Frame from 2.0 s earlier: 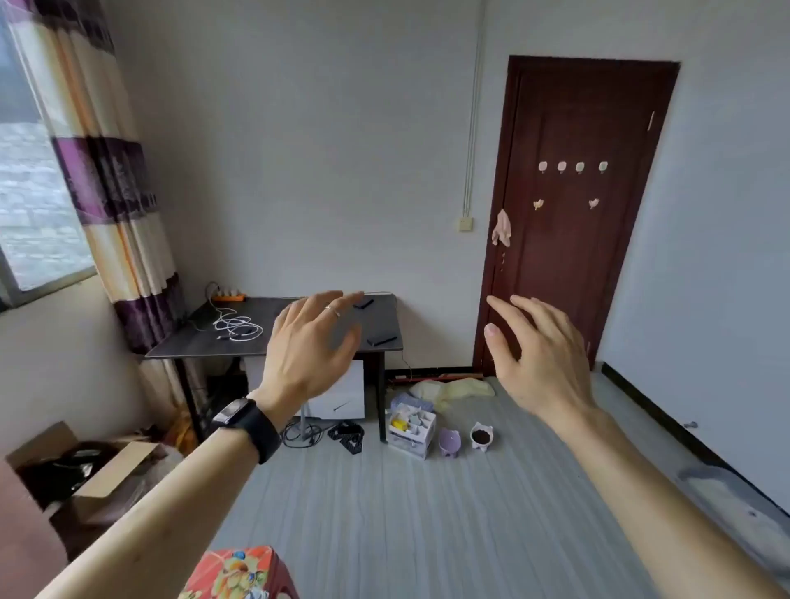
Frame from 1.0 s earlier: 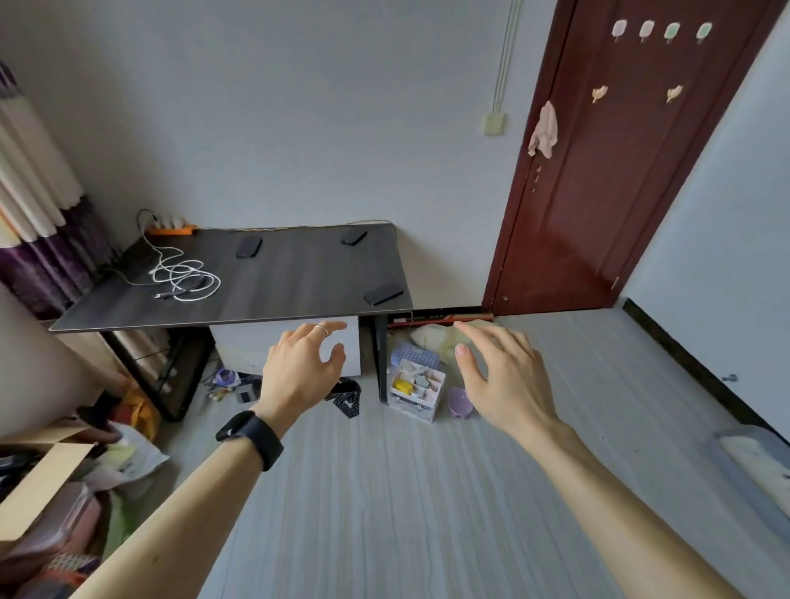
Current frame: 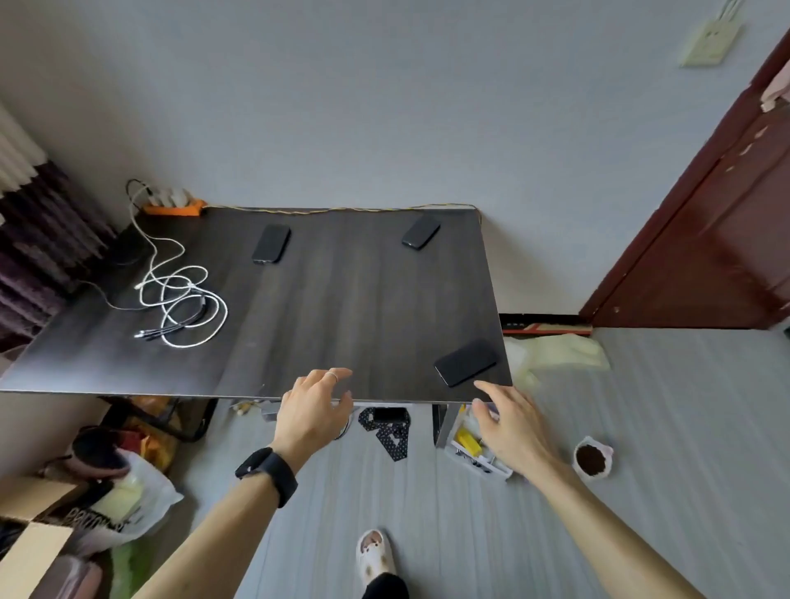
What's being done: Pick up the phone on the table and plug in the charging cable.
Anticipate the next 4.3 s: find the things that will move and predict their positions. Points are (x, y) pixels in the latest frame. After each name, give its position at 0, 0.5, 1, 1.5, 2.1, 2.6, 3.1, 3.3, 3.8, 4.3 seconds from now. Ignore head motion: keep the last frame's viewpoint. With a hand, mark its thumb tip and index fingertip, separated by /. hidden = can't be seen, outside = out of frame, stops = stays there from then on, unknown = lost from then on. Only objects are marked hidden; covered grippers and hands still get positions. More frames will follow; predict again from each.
black smartphone with smudged screen: (465, 363) (465, 363) (459, 365) (444, 347) (399, 314) (282, 348) (65, 403) (29, 398) outside (7, 324)
black multi-head charging cable: (154, 308) (154, 308) (154, 308) (154, 308) (154, 308) (154, 308) (154, 308) (154, 308) (160, 307) (102, 298)
left hand: (346, 393)/(346, 370) (372, 366)/(370, 352) (388, 367)/(383, 352) (429, 336)/(424, 334) (382, 323)/(377, 317) (266, 349)/(267, 353) (47, 414)/(52, 421) (18, 407)/(20, 413) outside outside
right hand: (479, 402)/(476, 384) (467, 373)/(478, 356) (462, 372)/(458, 344) (443, 344)/(457, 340) (408, 285)/(406, 283) (291, 318)/(283, 312) (150, 354)/(148, 353) (129, 351)/(129, 350) (145, 327)/(147, 324) (107, 283)/(103, 279)

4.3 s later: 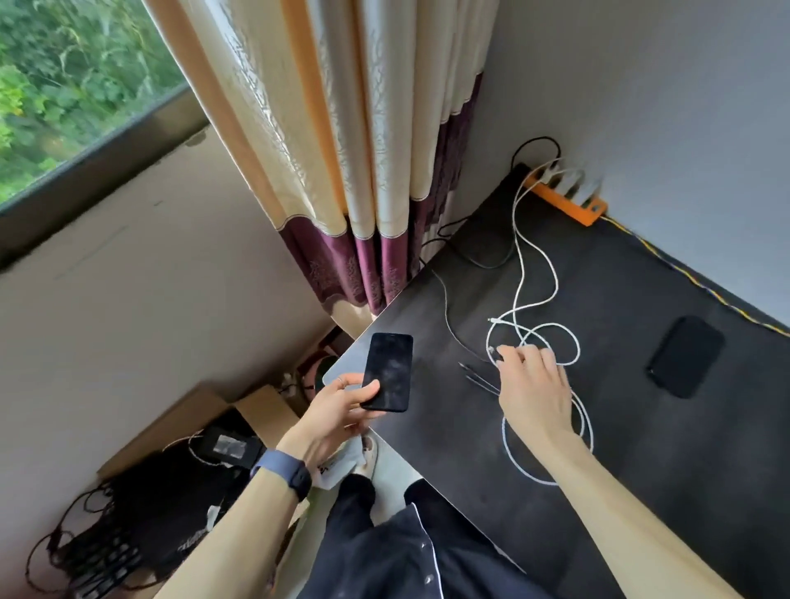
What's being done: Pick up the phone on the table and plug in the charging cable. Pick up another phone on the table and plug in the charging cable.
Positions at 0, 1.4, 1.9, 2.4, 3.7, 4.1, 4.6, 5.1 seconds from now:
black smartphone with smudged screen: (389, 372) (412, 361) (418, 352) (414, 349) (367, 360) (374, 363) (379, 361) (384, 356)
black multi-head charging cable: (467, 347) (432, 317) (376, 470) (382, 478) (424, 341) stops
left hand: (381, 386)/(372, 385) (418, 382)/(407, 391) (418, 386)/(413, 376) (407, 386)/(407, 371) (360, 395)/(339, 353) (367, 397)/(345, 358) (373, 395)/(351, 354) (389, 395)/(384, 367)
right hand: (510, 373)/(506, 359) (427, 421)/(422, 412) (427, 426)/(416, 428) (413, 418)/(404, 424) (363, 419)/(393, 401) (372, 423)/(394, 400) (380, 436)/(398, 406) (422, 455)/(434, 430)

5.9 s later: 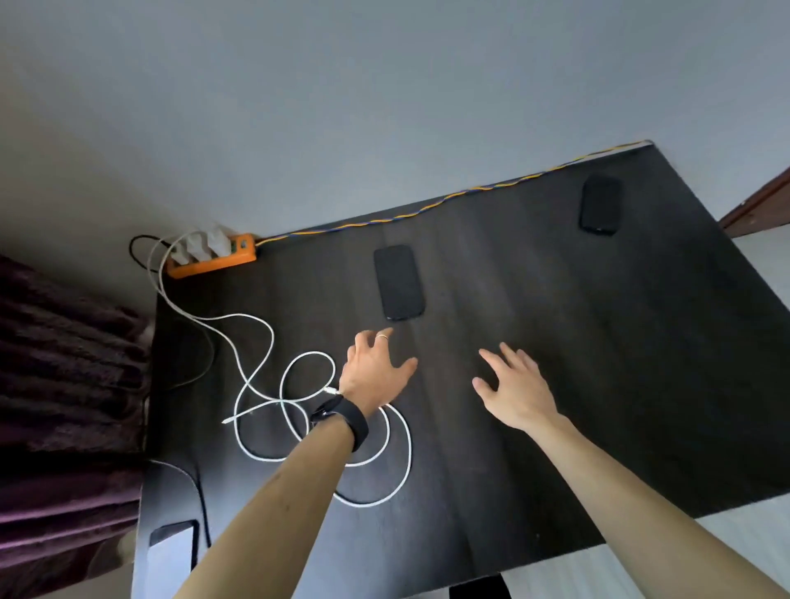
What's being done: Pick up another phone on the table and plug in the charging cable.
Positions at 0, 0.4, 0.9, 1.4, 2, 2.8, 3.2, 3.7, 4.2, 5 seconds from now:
large black smartphone: (399, 282) (397, 278) (426, 314) (350, 507) outside outside (126, 563) (179, 565) (190, 569) (215, 598)
white charging cable: (247, 385) (247, 385) (247, 385) (247, 385) (247, 385) (243, 405) (170, 478) (163, 492) (185, 482) (222, 471)
left hand: (414, 358)/(386, 329) (435, 307)/(398, 288) (448, 332)/(415, 314) (328, 541)/(322, 510) outside outside (108, 594)/(106, 584) (162, 593)/(173, 582) (181, 594)/(180, 586) outside/(191, 589)
right hand: (476, 378)/(484, 349) (483, 386)/(484, 345) (476, 342)/(483, 343) (342, 494)/(342, 484) (241, 577)/(251, 566) (232, 440)/(235, 442) outside outside outside outside

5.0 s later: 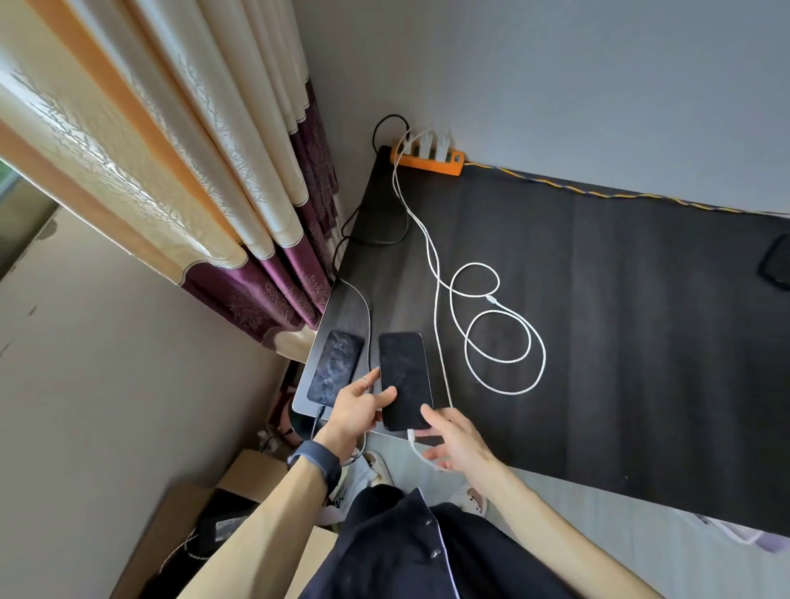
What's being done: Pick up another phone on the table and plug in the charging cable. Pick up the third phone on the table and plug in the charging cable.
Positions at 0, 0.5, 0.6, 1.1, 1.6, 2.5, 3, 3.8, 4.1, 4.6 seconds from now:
large black smartphone: (405, 380) (397, 387) (398, 386) (400, 391) (391, 386) (389, 375) stops
white charging cable: (437, 303) (428, 300) (428, 300) (431, 315) (430, 318) (426, 300) stops
left hand: (396, 392)/(383, 370) (344, 404)/(345, 374) (342, 411)/(340, 377) (341, 411)/(341, 376) (342, 413)/(341, 377) (340, 416)/(340, 377) (516, 423)/(523, 388) (758, 456)/(752, 424) (780, 379)/(768, 350) outside
right hand: (419, 407)/(421, 419) (406, 408)/(409, 415) (408, 406)/(411, 413) (409, 406)/(410, 418) (402, 405)/(410, 402) (431, 420)/(438, 400) (615, 485)/(616, 468) outside outside outside

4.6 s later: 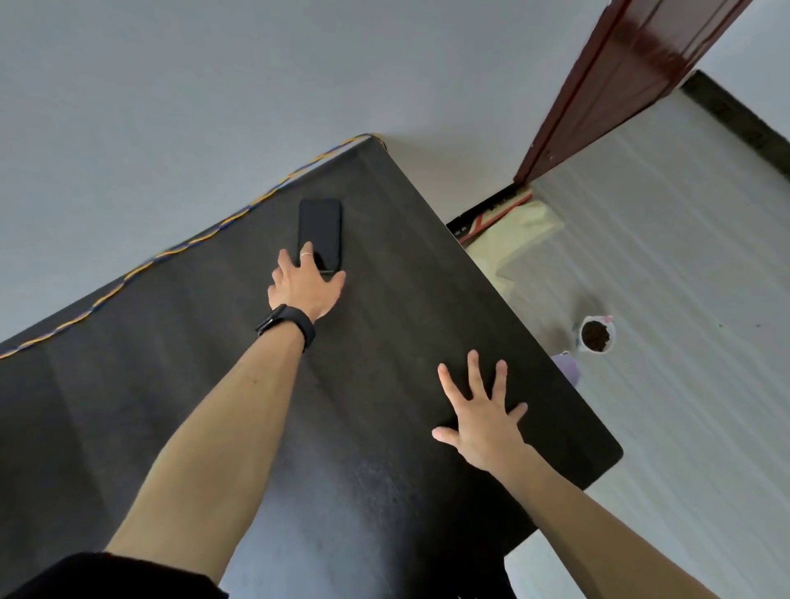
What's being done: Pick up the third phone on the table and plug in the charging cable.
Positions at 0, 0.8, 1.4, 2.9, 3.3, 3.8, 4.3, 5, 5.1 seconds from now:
small black smartphone: (320, 235) (374, 461) outside outside outside outside outside outside outside
left hand: (344, 274)/(307, 246) (395, 489)/(370, 453) outside outside outside outside outside outside outside
right hand: (434, 428)/(442, 364) (453, 386)/(445, 405) outside outside outside outside outside outside outside

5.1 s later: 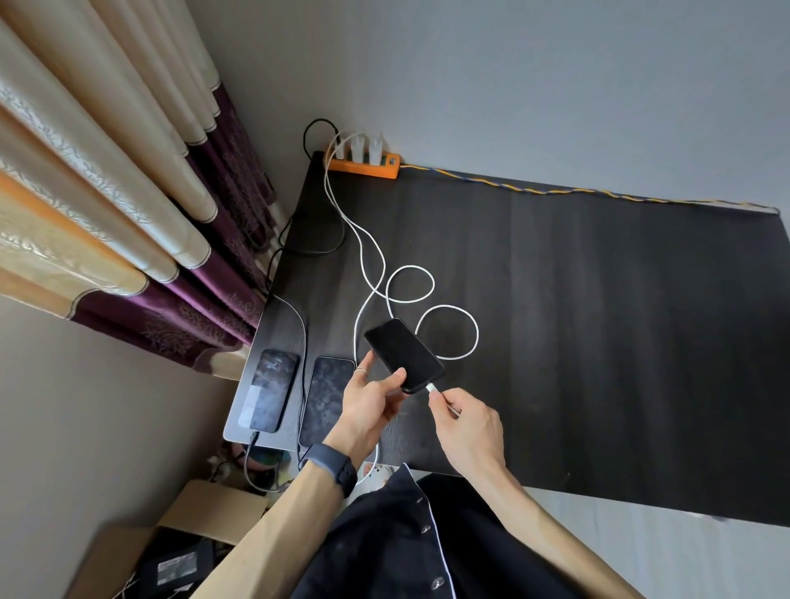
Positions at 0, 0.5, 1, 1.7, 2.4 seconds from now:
small black smartphone: (405, 356) (403, 364) (395, 392) (408, 413) (401, 408)
white charging cable: (417, 325) (413, 333) (413, 341) (416, 338) (435, 334)
left hand: (406, 374)/(381, 351) (405, 388)/(378, 360) (387, 419)/(371, 382) (390, 437)/(383, 410) (422, 446)/(371, 409)
right hand: (438, 392)/(444, 417) (435, 404)/(431, 419) (440, 413)/(451, 419) (479, 407)/(488, 411) (459, 432)/(467, 430)

